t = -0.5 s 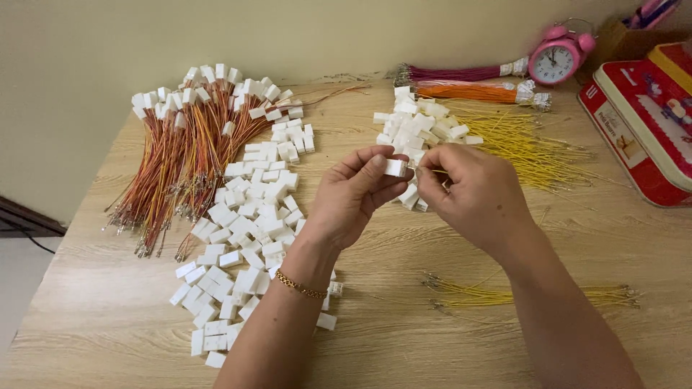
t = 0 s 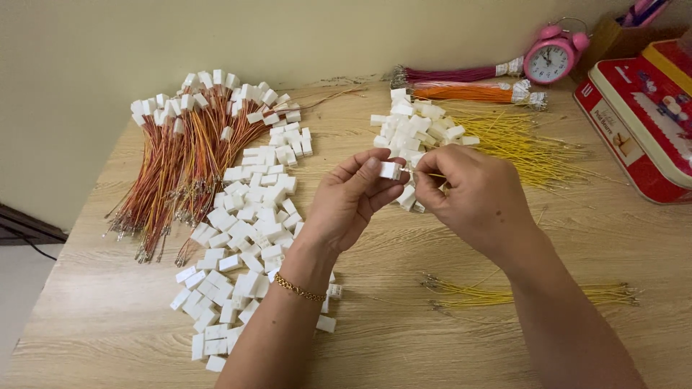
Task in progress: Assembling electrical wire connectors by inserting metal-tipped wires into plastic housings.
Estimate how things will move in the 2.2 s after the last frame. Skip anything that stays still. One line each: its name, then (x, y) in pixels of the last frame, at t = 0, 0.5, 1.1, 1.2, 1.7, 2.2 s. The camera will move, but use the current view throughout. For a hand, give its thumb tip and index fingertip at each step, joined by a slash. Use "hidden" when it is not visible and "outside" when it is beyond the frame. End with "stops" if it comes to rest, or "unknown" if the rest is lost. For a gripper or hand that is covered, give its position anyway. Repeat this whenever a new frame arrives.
white plastic connector housing: (389, 171) (394, 174) (393, 170) (394, 170) (374, 165) (383, 166)
yellow metal-tipped wire: (436, 175) (434, 176) (433, 173) (433, 173) (448, 166) (441, 173)
left hand: (371, 159)/(384, 152) (378, 163)/(388, 153) (379, 162)/(386, 152) (379, 162)/(386, 153) (357, 157)/(365, 147) (366, 157)/(377, 147)

